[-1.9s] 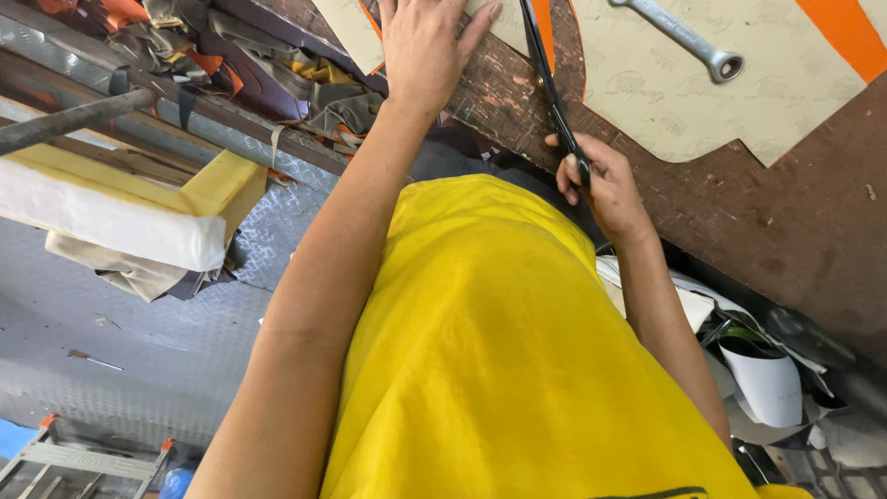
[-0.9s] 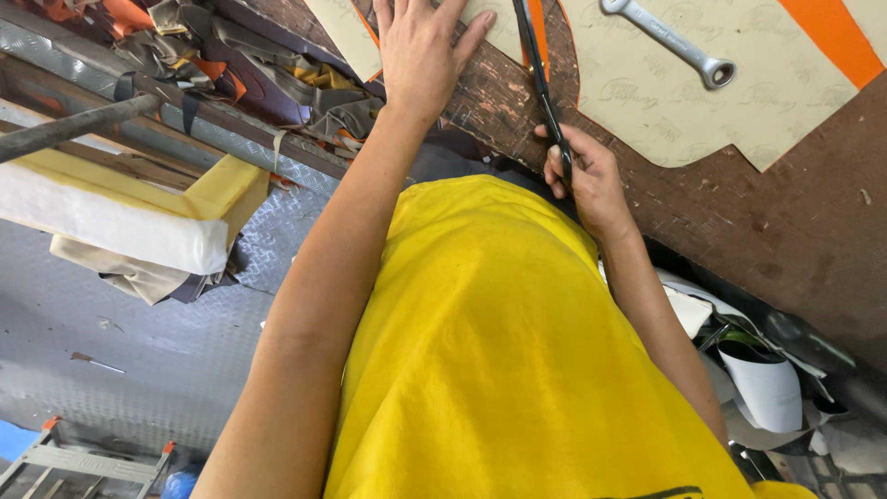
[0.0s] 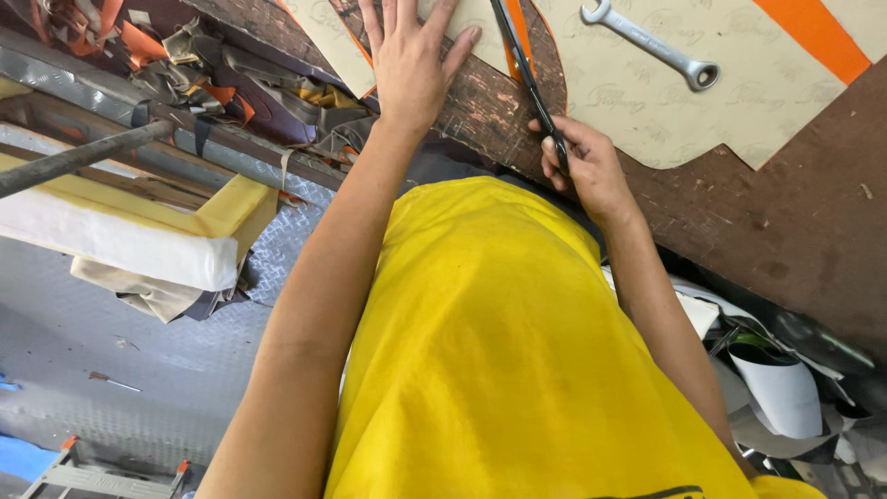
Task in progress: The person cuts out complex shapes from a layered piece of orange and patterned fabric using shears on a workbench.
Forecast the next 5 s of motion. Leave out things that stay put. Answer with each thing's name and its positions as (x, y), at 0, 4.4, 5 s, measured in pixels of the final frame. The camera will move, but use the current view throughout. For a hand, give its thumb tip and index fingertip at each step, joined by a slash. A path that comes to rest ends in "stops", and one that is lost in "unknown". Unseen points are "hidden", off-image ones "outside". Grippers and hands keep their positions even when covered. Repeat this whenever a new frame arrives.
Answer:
large black shears: (532, 86) (530, 119) (531, 119)
left hand: (473, 26)/outside (483, 42)/(468, 9) (483, 41)/(471, 3)
right hand: (542, 142)/(532, 129) (542, 183)/(532, 166) (543, 184)/(533, 165)

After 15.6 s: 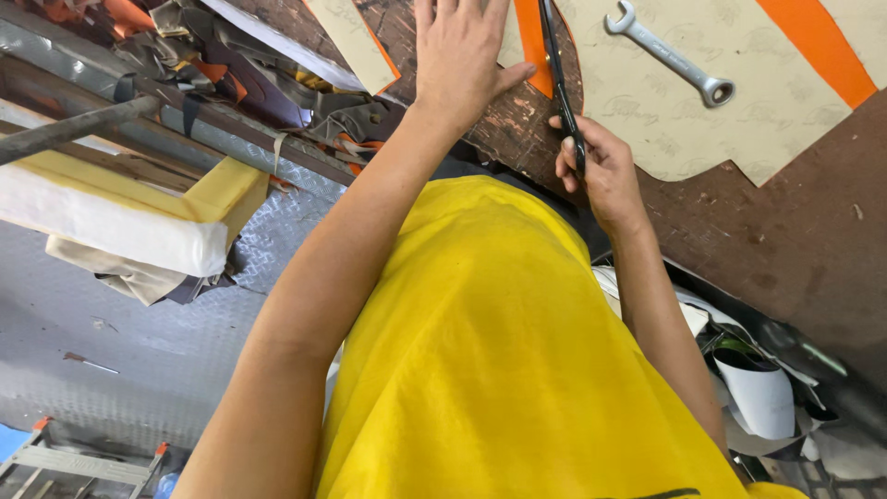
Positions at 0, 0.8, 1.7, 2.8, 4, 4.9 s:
large black shears: (561, 86) (597, 136) (732, 185) outside (819, 213) (807, 183)
right hand: (563, 141)/(552, 123) (600, 202)/(592, 179) (686, 235)/(677, 217) (850, 228)/(838, 214) (877, 263)/(830, 249) (867, 227)/(828, 214)

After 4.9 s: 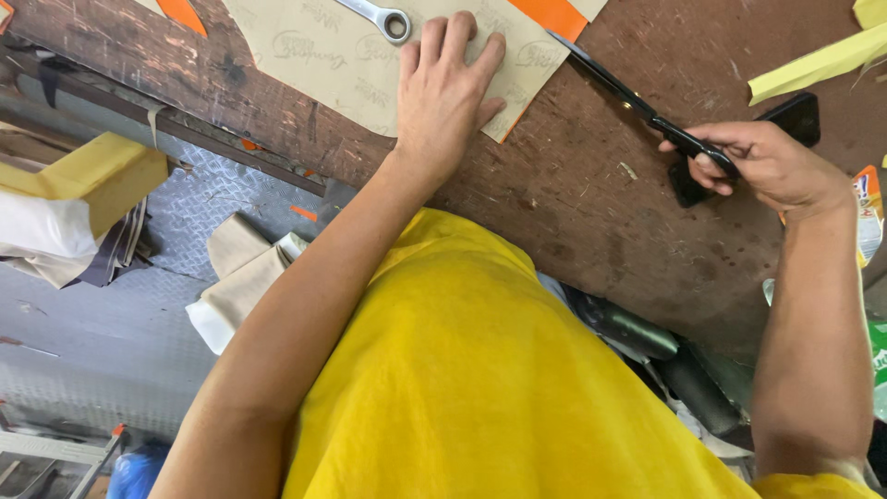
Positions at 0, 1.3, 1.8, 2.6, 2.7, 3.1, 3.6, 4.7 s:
large black shears: (643, 109) (612, 67) (593, 48) (558, 17) (558, 14) (565, 14) (555, 7) outside
left hand: (493, 107)/(497, 38) (478, 68)/outside (475, 65)/outside (478, 66)/outside (479, 66)/outside (435, 3)/outside outside (436, 1)/outside
right hand: (707, 159)/(670, 146) (670, 124)/(643, 111) (648, 105)/(623, 89) (612, 71)/(591, 62) (614, 66)/(590, 59) (626, 62)/(603, 56) (607, 56)/(587, 54) (580, 23)/(561, 23)

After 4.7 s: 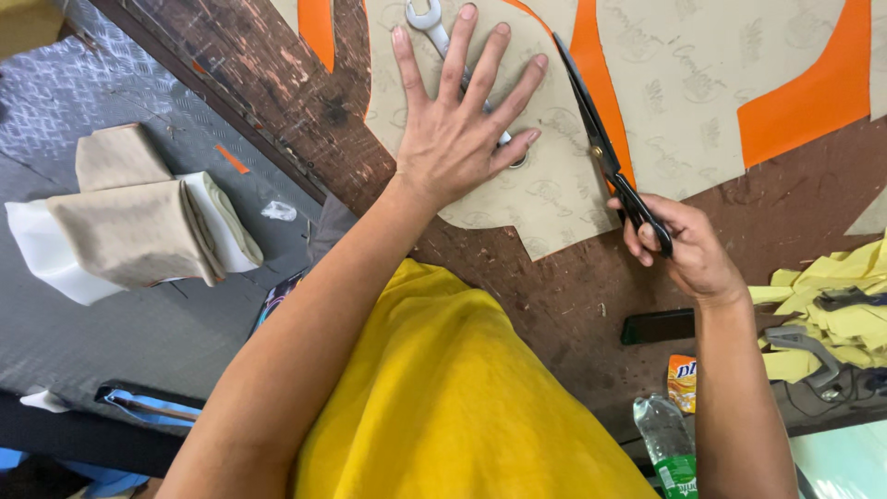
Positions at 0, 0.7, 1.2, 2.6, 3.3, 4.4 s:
large black shears: (607, 155) (610, 160) (607, 150) (647, 102) (649, 67) (640, 80)
left hand: (534, 134)/(540, 65) (532, 131)/(542, 62) (527, 130)/(535, 62) (525, 130)/(535, 59) (530, 126)/(538, 65) (431, 72)/(431, 23)
right hand: (643, 231)/(614, 204) (638, 239)/(613, 210) (638, 229)/(616, 199) (719, 167)/(680, 146) (735, 125)/(701, 101) (716, 140)/(683, 118)

